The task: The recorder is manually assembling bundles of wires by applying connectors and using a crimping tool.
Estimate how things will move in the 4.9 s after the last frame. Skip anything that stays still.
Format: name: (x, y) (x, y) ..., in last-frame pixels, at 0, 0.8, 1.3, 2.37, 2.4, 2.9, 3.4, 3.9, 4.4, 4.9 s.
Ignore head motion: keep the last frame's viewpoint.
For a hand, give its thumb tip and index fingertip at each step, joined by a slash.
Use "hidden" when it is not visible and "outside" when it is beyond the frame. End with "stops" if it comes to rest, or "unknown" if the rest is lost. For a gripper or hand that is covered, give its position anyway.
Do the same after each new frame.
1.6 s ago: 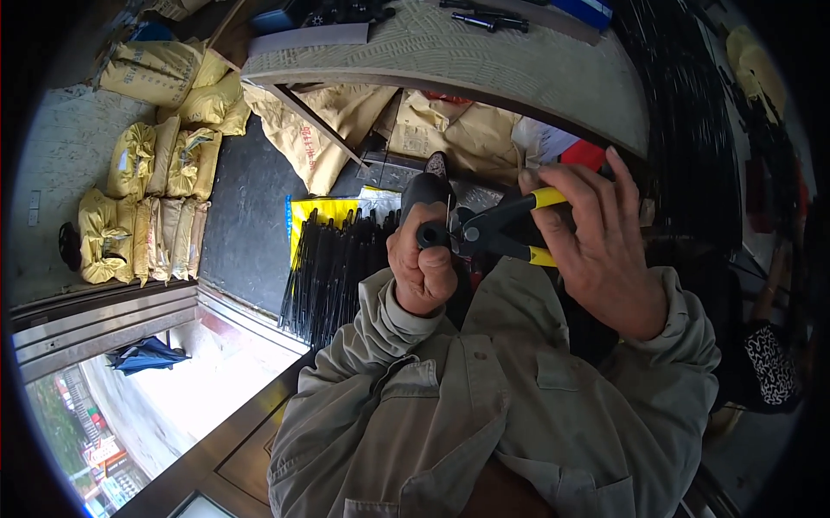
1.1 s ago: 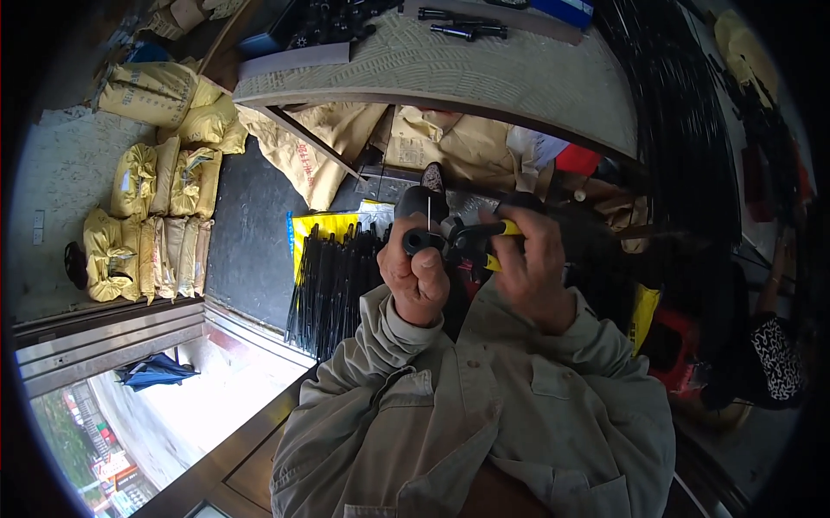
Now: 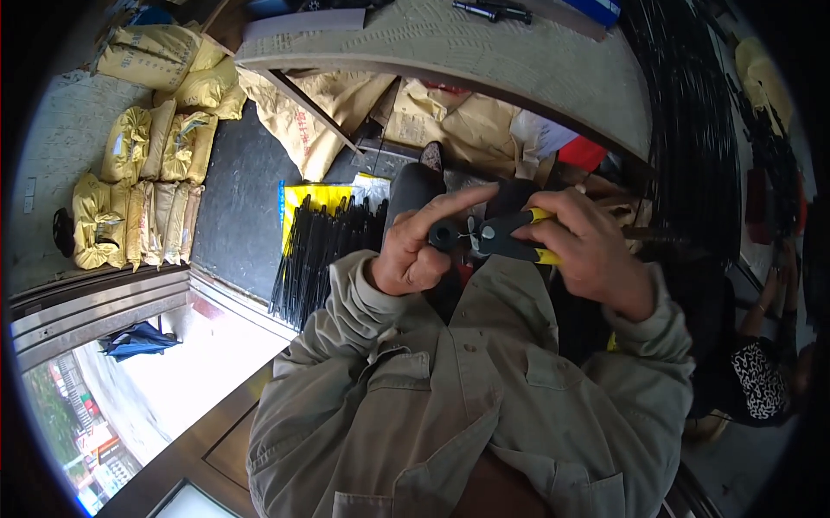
yellow-handled crimping pliers: (508, 237) (526, 261) (519, 243) outside outside outside (545, 17) (573, 154) (564, 149) (456, 202)
black rib bundle with round connector: (444, 236) (453, 253) (455, 237) (406, 197) (405, 193) (408, 180) (416, 166) (445, 222) (433, 224) (365, 206)
left hand: (449, 253)/(473, 190) (480, 307)/(498, 238) (491, 291)/(496, 220) (393, 201)/(437, 177) (392, 195)/(436, 174) (400, 180)/(439, 164) (389, 161)/(445, 157) (430, 234)/(468, 205) (412, 241)/(456, 205) (326, 215)/(403, 192)
right hand: (536, 245)/(533, 224) (568, 284)/(548, 243) (559, 264)/(548, 236) outside outside outside (515, 96)/(511, 98) (465, 242)/(476, 221) (456, 231)/(463, 216) (508, 205)/(492, 189)

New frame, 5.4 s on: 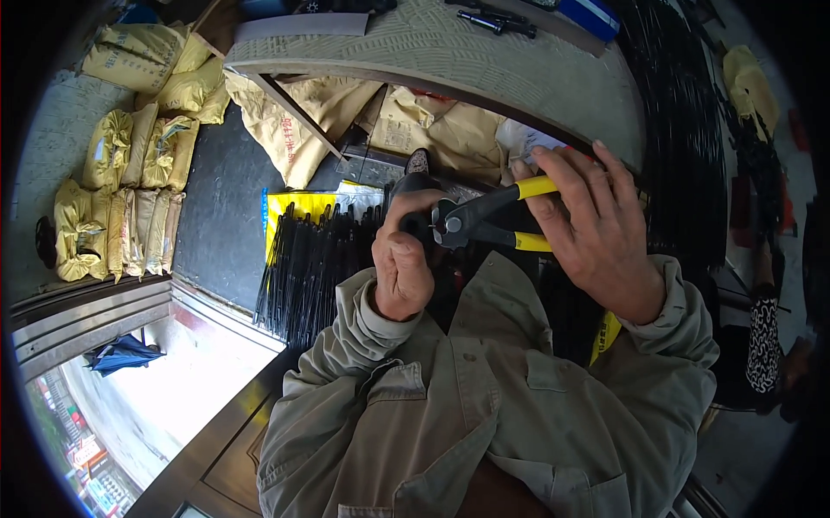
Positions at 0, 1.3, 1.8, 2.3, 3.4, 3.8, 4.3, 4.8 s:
yellow-handled crimping pliers: (493, 218) (514, 248) (624, 95) (622, 112) stops
black rib bundle with round connector: (415, 225) (428, 241) (167, 324) (299, 239) hidden hidden hidden hidden
bundle of loose black wire ribs: hidden hidden hidden hidden (695, 88) (791, 169) hidden outside
small group of black plastic connectors: (493, 18) (493, 18) (493, 18) (493, 18) (493, 18) (493, 18) (493, 18) outside
left hand: (388, 238)/(439, 205) (411, 254)/(455, 217) (126, 382)/(100, 320) (328, 209)/(299, 190) (682, 162)/(683, 109) (682, 161)/(682, 107) (582, 212)/(589, 193) (532, 54)/(551, 36)
right hand: (548, 205)/(541, 182) (553, 268)/(539, 256) (627, 110)/(635, 97) (652, 107)/(673, 108) (690, 91)/(692, 106) (791, 144)/(783, 154) unknown

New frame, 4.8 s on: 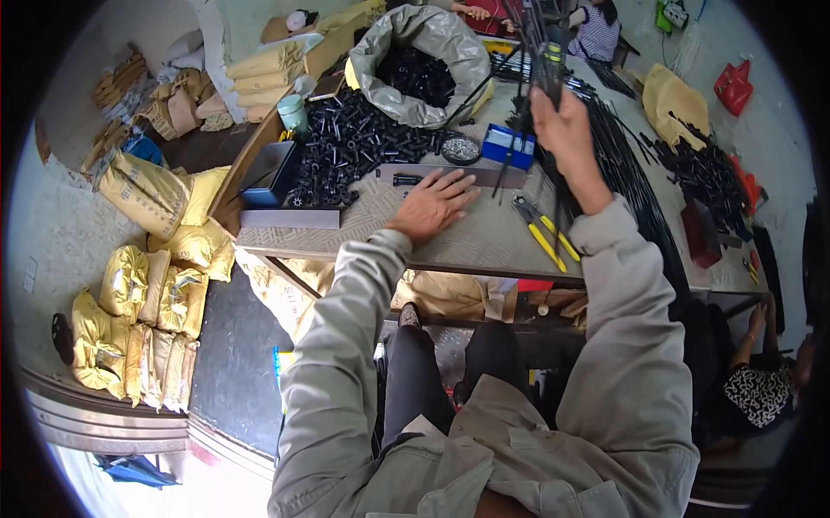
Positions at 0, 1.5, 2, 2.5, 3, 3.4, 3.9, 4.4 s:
bundle of loose black wire ribs: (545, 84) (503, 110) (499, 130) (467, 205) (467, 229) (482, 212) (481, 206) (365, 198)
small group of black plastic connectors: (409, 179) (389, 198) stops
left hand: (463, 213)/(473, 192) (576, 333)/(596, 310) (541, 170)/(518, 165) (448, 132)/(460, 142) (438, 172)/(439, 184) (441, 170)/(462, 179) (453, 162)/(467, 172) (360, 142)/(379, 149)
right hand: (532, 92)/(529, 94) (488, 127)/(494, 119) (515, 163)/(531, 150) (475, 270)/(465, 268) (477, 252)/(470, 259) (486, 236)/(481, 240) (490, 223)/(477, 230) (575, 177)/(554, 181)

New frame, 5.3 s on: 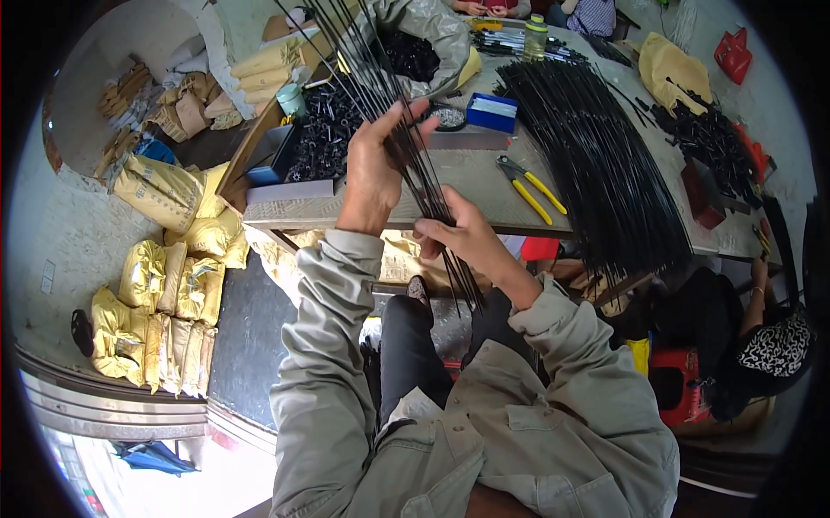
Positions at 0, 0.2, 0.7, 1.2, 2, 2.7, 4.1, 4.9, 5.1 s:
bundle of loose black wire ribs: (418, 168) (420, 167) (438, 157) (446, 153) (438, 141) (434, 132) (421, 218) (431, 195) (441, 196)
left hand: (397, 108)/(414, 108) (404, 110)/(419, 107) (437, 125)/(452, 114) (443, 128)/(463, 118) (445, 125)/(445, 111) (449, 117)/(447, 101) (415, 130)/(423, 109) (442, 233)/(448, 187) (440, 229)/(453, 189)
right hand: (424, 227)/(422, 211) (420, 211)/(418, 195) (448, 171)/(449, 171) (453, 170)/(454, 171) (470, 141)/(476, 152) (569, 134)/(579, 124) (436, 268)/(427, 265) (478, 153)/(476, 150) (495, 100)/(495, 100)

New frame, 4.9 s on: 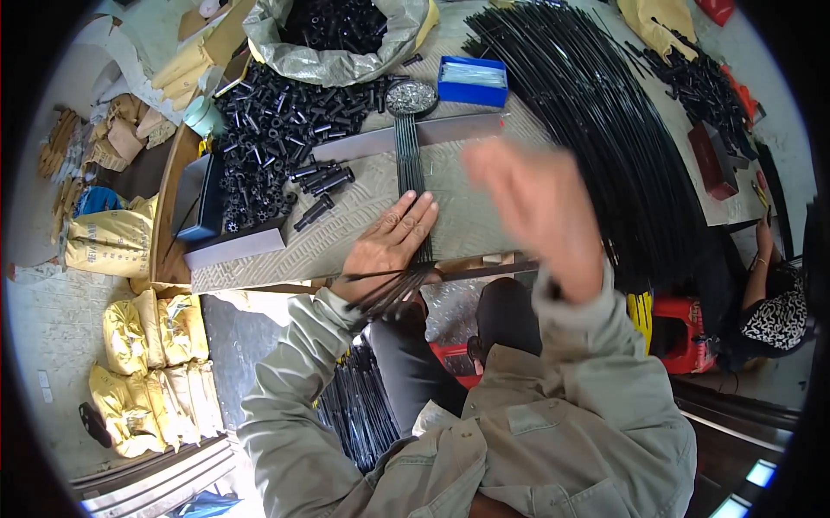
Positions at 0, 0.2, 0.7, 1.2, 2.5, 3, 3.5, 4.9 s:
left hand: (438, 270)/(436, 207) (433, 259)/(443, 206) (433, 259)/(433, 199) (410, 243)/(429, 202) (438, 269)/(433, 202) (441, 272)/(432, 201) (437, 266)/(432, 204) (446, 289)/(429, 213)
right hand: (483, 169)/(477, 161) (477, 62)/(476, 61) (468, 62)/(467, 63) (441, 115)/(435, 115) (442, 110)/(441, 114) (438, 111)/(436, 114) (432, 112)/(430, 114) (440, 113)/(430, 115)

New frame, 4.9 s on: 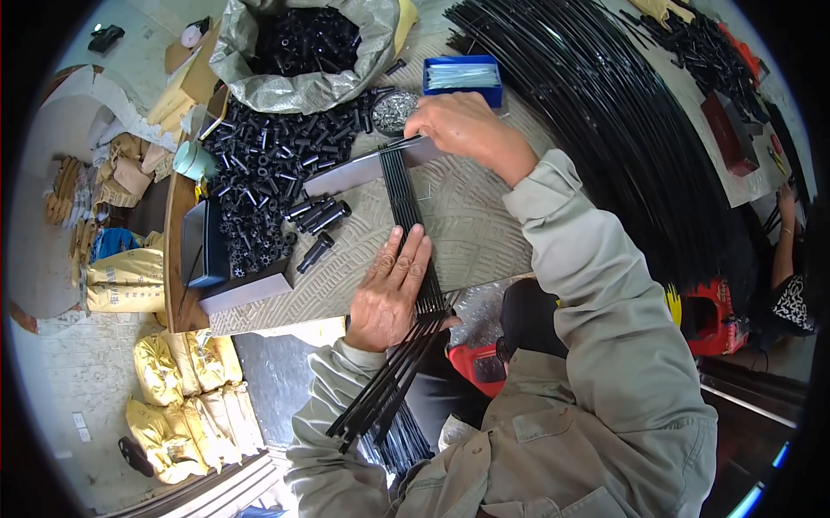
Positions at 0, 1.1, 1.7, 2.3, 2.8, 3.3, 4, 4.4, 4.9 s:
bundle of loose black wire ribs: (416, 253) hidden (417, 251) (417, 251) (417, 251) (422, 240) (416, 233) (419, 237) (415, 251)
thin silver tie wire: hidden hidden hidden hidden hidden hidden (435, 53) (456, 41) (456, 50)
right hand: (425, 127)/(414, 130) (433, 125)/(425, 131) (433, 125)/(430, 130) (418, 127)/(418, 127) (420, 120)/(422, 117) (467, 70)/(466, 68) (466, 64)/(459, 66) (475, 57)/(473, 58) (478, 50)/(472, 51)

